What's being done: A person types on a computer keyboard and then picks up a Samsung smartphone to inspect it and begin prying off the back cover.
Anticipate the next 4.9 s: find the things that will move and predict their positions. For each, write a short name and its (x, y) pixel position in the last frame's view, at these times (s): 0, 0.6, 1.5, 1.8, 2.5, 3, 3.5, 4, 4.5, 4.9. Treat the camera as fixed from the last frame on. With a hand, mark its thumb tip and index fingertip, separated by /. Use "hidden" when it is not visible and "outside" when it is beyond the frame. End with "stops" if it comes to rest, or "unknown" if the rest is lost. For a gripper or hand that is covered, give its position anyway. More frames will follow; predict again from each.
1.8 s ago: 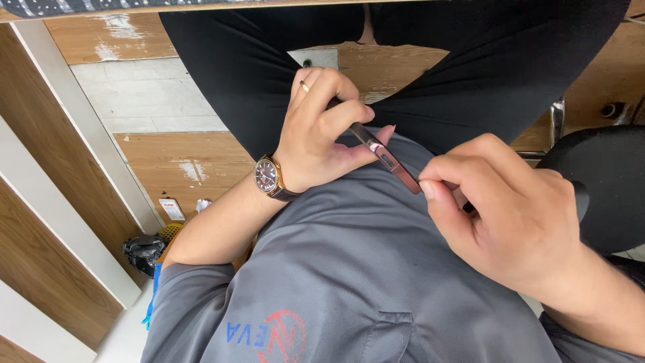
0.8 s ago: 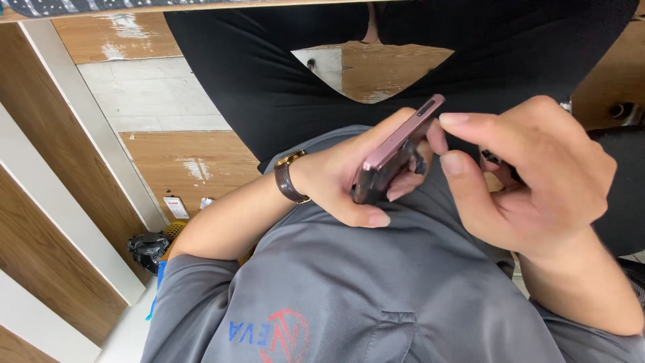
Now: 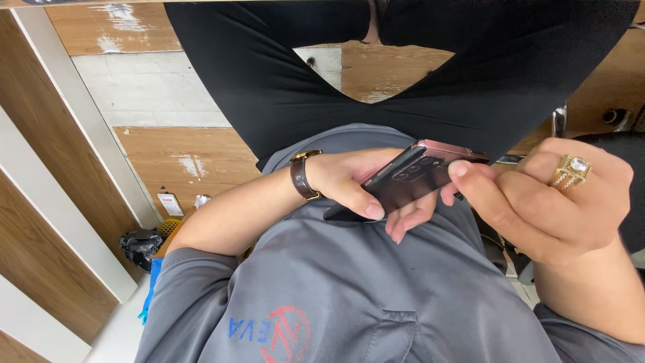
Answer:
pink Samsung smartphone with black skin: (408, 178) (416, 164) (411, 126) (416, 125) (415, 126) (417, 127) (415, 122) (417, 122) (405, 126) (412, 122)
left hand: (380, 216)/(444, 204) (401, 204)/(456, 174) (427, 184)/(421, 95) (430, 185)/(426, 93) (429, 184)/(429, 102) (427, 180)/(427, 99) (432, 182)/(435, 113) (424, 180)/(424, 86) (418, 181)/(420, 95) (414, 170)/(432, 47)
right hand: (470, 157)/(465, 169) (471, 163)/(479, 151) (437, 144)/(456, 152) (438, 156)/(467, 141) (453, 164)/(475, 152) (458, 146)/(468, 141) (454, 140)/(473, 131) (459, 140)/(462, 127) (434, 164)/(423, 175) (462, 177)/(458, 172)

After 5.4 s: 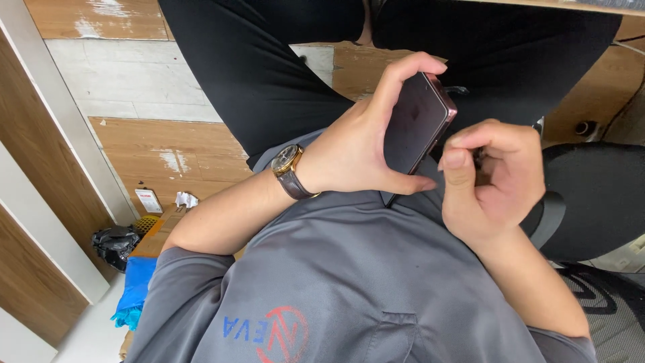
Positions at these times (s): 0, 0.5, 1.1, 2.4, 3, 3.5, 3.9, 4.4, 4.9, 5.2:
pink Samsung smartphone with black skin: (417, 128) (417, 128) (419, 119) (404, 117) (399, 122) (401, 129) (354, 127) (372, 132) (387, 125) (376, 125)
left hand: (429, 191)/(439, 68) (425, 183)/(435, 73) (435, 167)/(429, 71) (427, 178)/(424, 64) (430, 135)/(416, 96) (434, 131)/(419, 101) (369, 86)/(366, 68) (396, 94)/(389, 75) (424, 113)/(393, 76) (405, 103)/(377, 75)
right hand: (454, 145)/(467, 142) (449, 123)/(450, 130) (457, 116)/(460, 123) (440, 166)/(457, 122) (417, 143)/(422, 164) (400, 165)/(430, 181) (405, 173)/(398, 172) (443, 133)/(445, 172) (418, 142)/(425, 164) (463, 102)/(448, 133)

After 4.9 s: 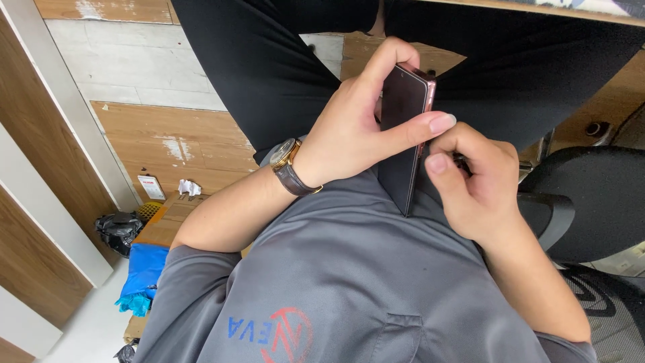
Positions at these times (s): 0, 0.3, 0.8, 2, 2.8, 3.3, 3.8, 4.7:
pink Samsung smartphone with black skin: (405, 131) (393, 130) (380, 131) (387, 153) (386, 162) (384, 158) (360, 142) (400, 164)
left hand: (445, 121)/(414, 80) (425, 109)/(397, 78) (400, 95)/(382, 69) (406, 176)/(446, 80) (395, 169)/(424, 120) (397, 154)/(423, 118) (343, 121)/(439, 68) (418, 91)/(476, 88)
right hand: (435, 149)/(440, 171) (486, 109)/(466, 140) (423, 78)/(410, 56) (429, 174)/(448, 120) (412, 156)/(409, 165) (404, 149)/(405, 164) (463, 127)/(472, 101) (422, 159)/(421, 155)

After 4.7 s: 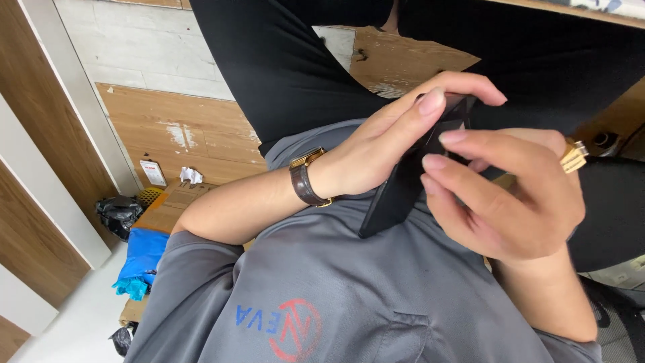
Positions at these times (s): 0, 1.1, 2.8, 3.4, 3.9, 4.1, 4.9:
pink Samsung smartphone with black skin: (413, 169) (383, 199) (332, 122) (511, 261) outside outside (439, 140)
left hand: (438, 99)/(494, 97) (425, 137)/(447, 145) unknown
right hand: (435, 165)/(434, 162) (427, 181)/(430, 172) (321, 158)/(302, 113) (443, 287)/(460, 216) outside outside (395, 189)/(420, 122)

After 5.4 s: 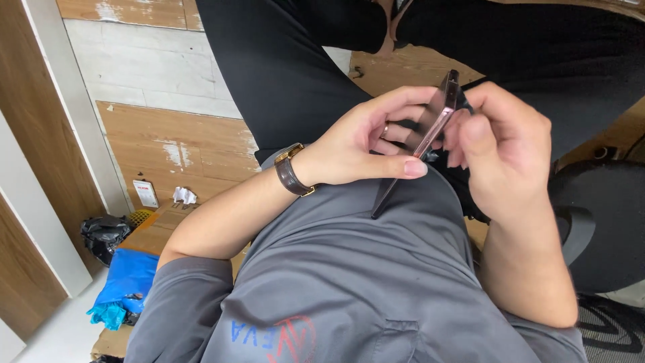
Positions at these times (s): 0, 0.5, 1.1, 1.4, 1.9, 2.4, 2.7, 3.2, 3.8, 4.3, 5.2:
pink Samsung smartphone with black skin: (421, 139) (401, 137) (398, 127) (387, 111) (352, 98) (346, 97) (380, 126) (389, 144) (397, 147) stops
left hand: (423, 169)/(444, 97) (396, 157)/(425, 96) (413, 139)/(418, 78) (410, 110)/(392, 40) (403, 122)/(326, 65) (395, 113)/(319, 58) (412, 106)/(387, 62) (421, 118)/(406, 87) (431, 121)/(425, 90) (428, 125)/(430, 91) (430, 126)/(424, 84)
right hand: (471, 121)/(449, 129) (452, 106)/(452, 140) (401, 130)/(412, 155) (403, 136)/(408, 126) (398, 123)/(395, 123) (402, 131)/(397, 130) (402, 148)/(419, 144) (428, 166)/(420, 153) (415, 138)/(417, 146) (435, 136)/(426, 155) (435, 157)/(415, 176)

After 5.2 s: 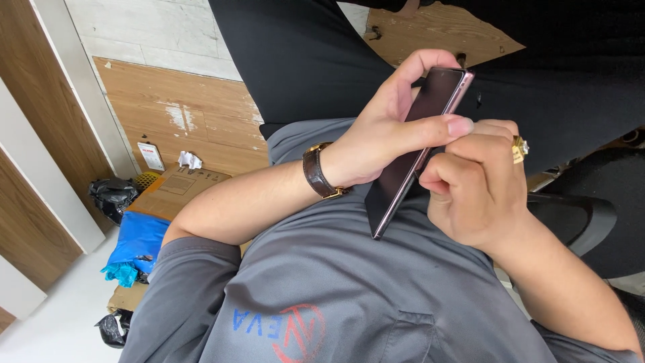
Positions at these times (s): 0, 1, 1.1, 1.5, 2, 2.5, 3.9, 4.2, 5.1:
pink Samsung smartphone with black skin: (418, 149) (331, 85) (346, 92) (370, 75) (347, 61) (305, 64) (319, 71) (334, 66) (417, 88)
left hand: (462, 125)/(461, 72) outside/(310, 16) (358, 2)/(347, 8) (411, 27)/outside (433, 70)/(300, 6) (423, 82)/(238, 2) (231, 18)/(292, 55) (245, 53)/(243, 33) (467, 48)/outside
right hand: (462, 157)/(437, 176) (411, 169)/(404, 177) (439, 112)/(441, 126) (415, 115)/(410, 114) (414, 109)/(414, 114) (410, 89)/(413, 93) (428, 55)/(411, 52) (422, 57)/(409, 62) (431, 143)/(432, 142)

